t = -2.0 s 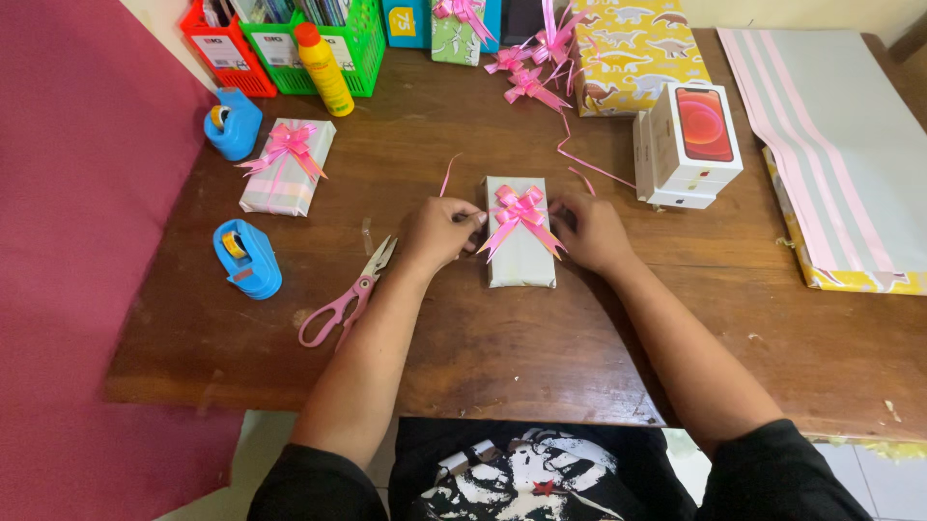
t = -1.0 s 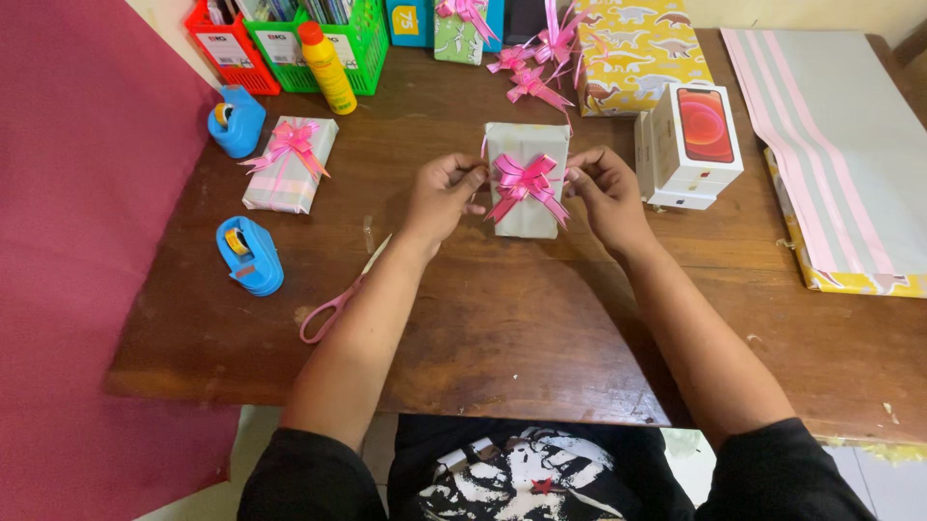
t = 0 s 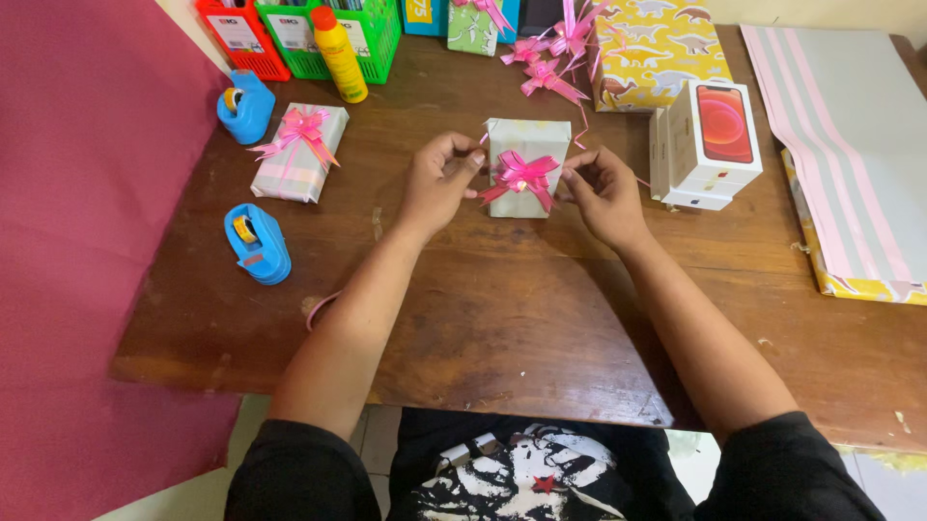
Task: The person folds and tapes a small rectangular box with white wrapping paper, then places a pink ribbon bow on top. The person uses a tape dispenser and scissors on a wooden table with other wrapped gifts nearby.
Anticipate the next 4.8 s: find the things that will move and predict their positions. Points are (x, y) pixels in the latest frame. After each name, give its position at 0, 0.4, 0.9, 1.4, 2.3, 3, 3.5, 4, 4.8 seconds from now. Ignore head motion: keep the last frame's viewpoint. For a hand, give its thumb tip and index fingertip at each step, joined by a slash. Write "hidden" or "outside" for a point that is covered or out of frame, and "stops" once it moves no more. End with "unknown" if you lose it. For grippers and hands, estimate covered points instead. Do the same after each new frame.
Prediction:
small white wrapped box: (524, 168) (526, 168) (524, 190) (520, 223) (525, 231) stops
pink ribbon bow with long tails: (523, 174) (526, 171) (525, 215) (544, 189) (554, 222) (534, 214) (518, 214) (526, 208) (553, 216)
left hand: (480, 155)/(481, 153) (480, 157)/(479, 156) (480, 189)/(484, 187) (482, 238)/(482, 232) (469, 216)/(471, 218) (526, 212)/(521, 216) (508, 227)/(500, 210) (526, 217)/(521, 200) (538, 215)/(534, 210)
right hand: (568, 174)/(567, 171) (570, 164)/(573, 163) (564, 189)/(565, 185) (574, 250)/(561, 238) (563, 238)/(547, 222) (521, 230)/(524, 220) (520, 228)/(518, 219) (531, 220)/(530, 213) (550, 193)/(544, 182)

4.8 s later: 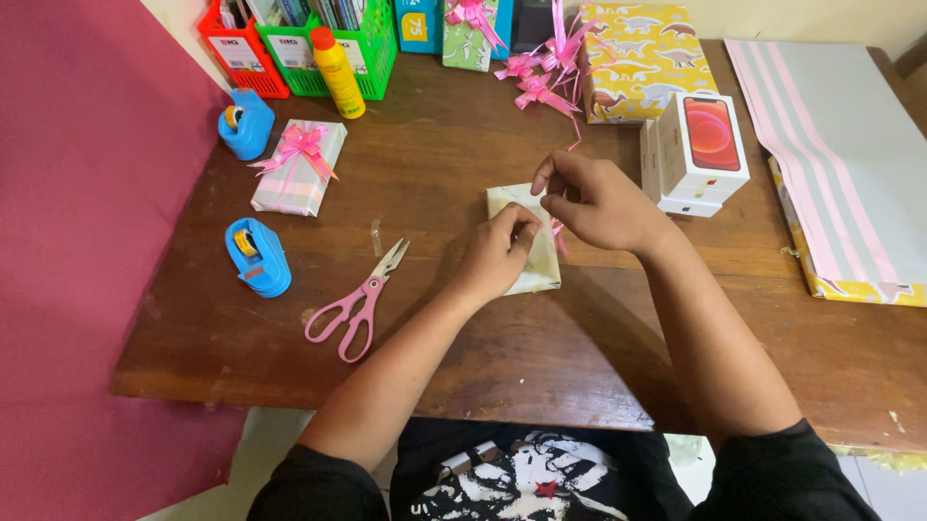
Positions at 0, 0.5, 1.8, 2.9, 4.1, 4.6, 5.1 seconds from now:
pink ribbon bow with long tails: (552, 226) (550, 229) (543, 228) (539, 222) (544, 229) (540, 236) (531, 246)
left hand: (536, 225)/(532, 220) (550, 237)/(550, 234) (542, 234)/(545, 232) (548, 236)/(552, 227) (525, 235)/(521, 238) (521, 243)/(516, 239) (501, 248)/(489, 245)
right hand: (548, 203)/(543, 192) (513, 163)/(511, 150) (553, 243)/(545, 249) (548, 213)/(548, 227) (586, 191)/(578, 205) (575, 190)/(568, 197) (586, 198)/(580, 201)

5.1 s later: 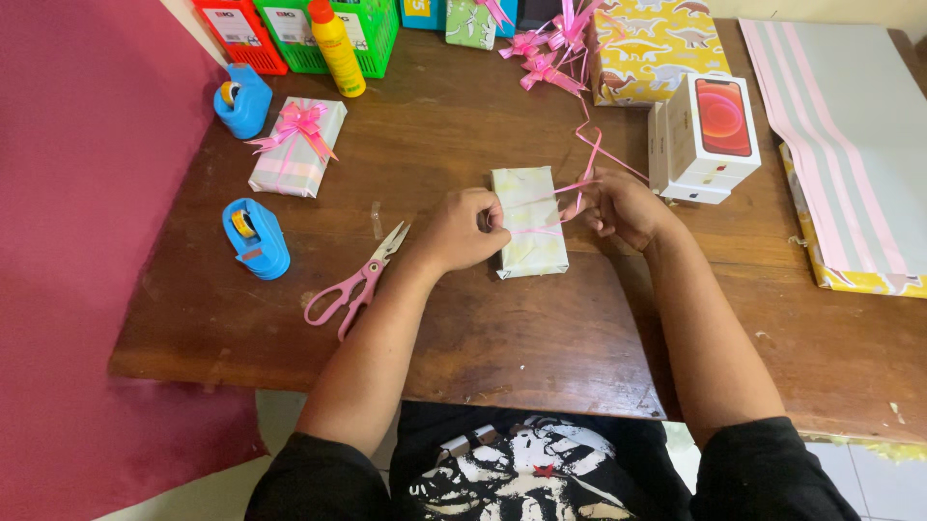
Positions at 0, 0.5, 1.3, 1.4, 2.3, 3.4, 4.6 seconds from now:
right hand: (591, 181)/(584, 184) (585, 196)/(575, 197) (598, 187)/(645, 146) (603, 176)/(670, 110) (547, 221)/(550, 216) (545, 233)/(534, 229) (545, 231)/(536, 228)

